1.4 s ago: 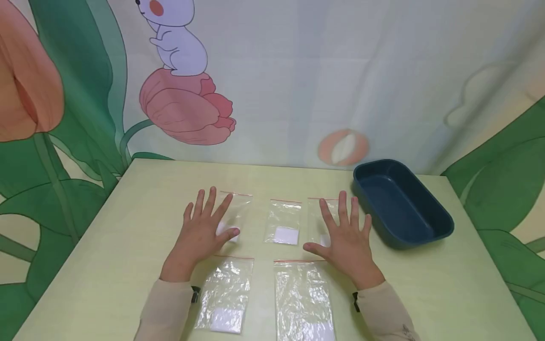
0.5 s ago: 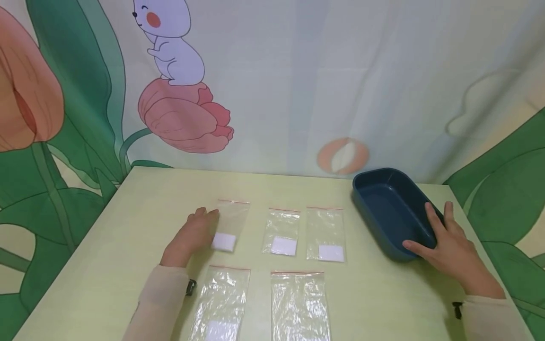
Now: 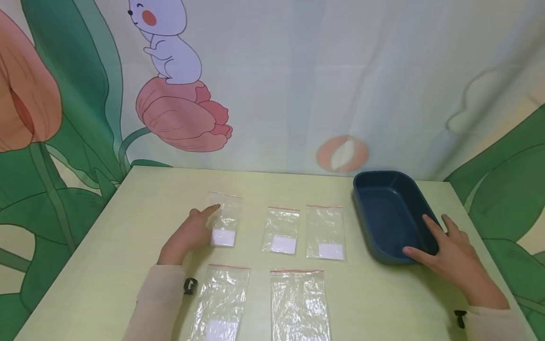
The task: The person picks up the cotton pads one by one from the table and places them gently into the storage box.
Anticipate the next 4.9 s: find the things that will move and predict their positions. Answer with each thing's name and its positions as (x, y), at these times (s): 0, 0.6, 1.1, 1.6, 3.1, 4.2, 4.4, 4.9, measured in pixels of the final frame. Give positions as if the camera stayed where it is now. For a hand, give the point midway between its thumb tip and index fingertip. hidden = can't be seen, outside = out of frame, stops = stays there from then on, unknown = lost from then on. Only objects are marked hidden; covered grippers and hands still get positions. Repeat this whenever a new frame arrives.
small zip bag with cotton pad: (224, 220) (225, 208) (226, 210) (231, 206) (298, 199) (374, 203) (385, 207) (391, 214)
left hand: (217, 214) (221, 204) (227, 202) (229, 197) (291, 185) (358, 190) (371, 189) (379, 196)

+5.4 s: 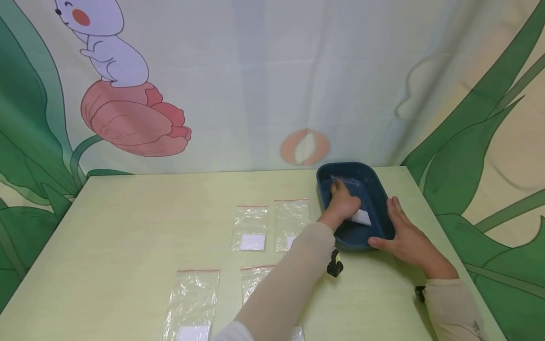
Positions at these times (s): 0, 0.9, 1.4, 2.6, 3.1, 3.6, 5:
smallest zip bag with cotton pad: (250, 228) (250, 228) (250, 228) (250, 228) (250, 229) (253, 218) (258, 208)
left hand: (340, 187) (349, 195) (357, 203) (251, 199) (243, 207) (248, 196) (255, 195)

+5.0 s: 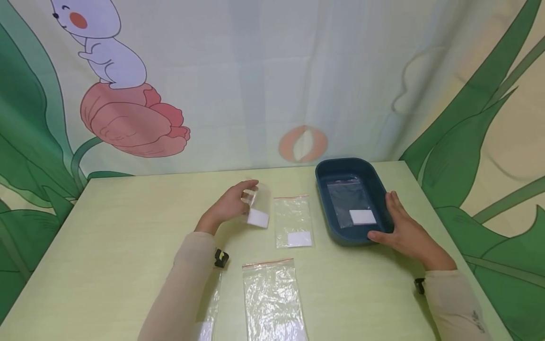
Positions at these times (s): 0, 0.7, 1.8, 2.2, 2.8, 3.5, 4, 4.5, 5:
smallest zip bag with cotton pad: (258, 206) (274, 199) (301, 191) (325, 188) (359, 198) (359, 203) (359, 205) (354, 207) (354, 207)
left hand: (255, 193) (267, 188) (296, 176) (310, 176) (346, 179) (347, 189) (349, 194) (327, 188) (286, 198)

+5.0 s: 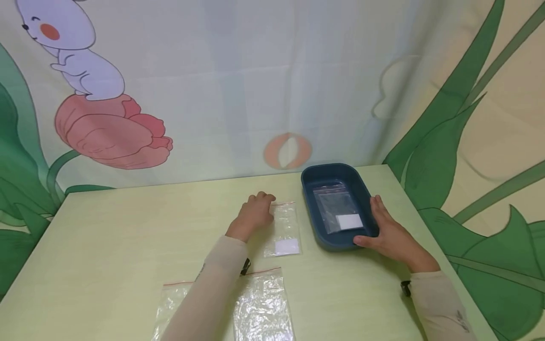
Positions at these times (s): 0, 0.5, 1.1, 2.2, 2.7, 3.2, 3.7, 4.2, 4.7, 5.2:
medium zip bag with cotton pad: (282, 230) (272, 232) (270, 224) (279, 200) (283, 194) (292, 189) (305, 188) (318, 193) (333, 195) (343, 200)
left hand: (273, 205) (269, 210) (266, 196) (267, 183) (271, 177) (277, 175) (289, 174) (300, 180) (318, 184) (331, 188)

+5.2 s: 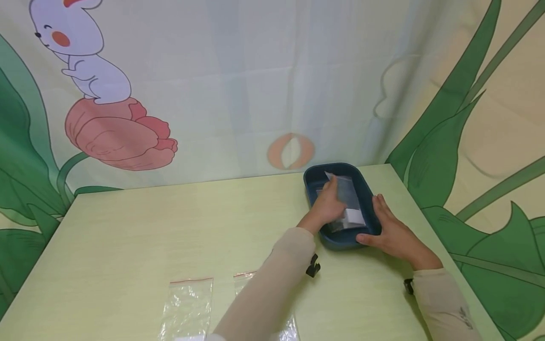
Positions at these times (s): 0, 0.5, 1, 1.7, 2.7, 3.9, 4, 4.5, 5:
largest zip bag with cotton pad: (244, 283) (244, 283) (244, 283) (244, 283) (244, 283) (270, 286) (269, 286) (274, 278) (270, 249)
left hand: (334, 187) (333, 191) (332, 194) (334, 193) (264, 253) (253, 243) (255, 246) (262, 247) (262, 231)

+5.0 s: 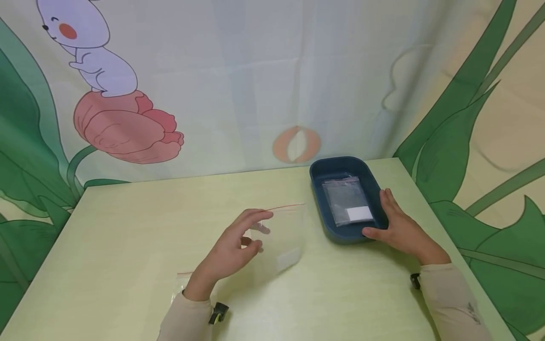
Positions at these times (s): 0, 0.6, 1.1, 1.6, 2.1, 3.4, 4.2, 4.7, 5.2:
largest zip bag with cotton pad: (275, 242) (287, 219) (303, 187) (337, 187) (355, 183) (348, 198) (344, 198) stops
large zip bag with cotton pad: (180, 287) (180, 287) (180, 287) (180, 287) (180, 287) (180, 287) (180, 287) (180, 287) (200, 299)
left hand: (268, 224) (268, 198) (289, 178) (318, 172) (340, 164) (333, 171) (287, 201) (216, 256) (192, 273)

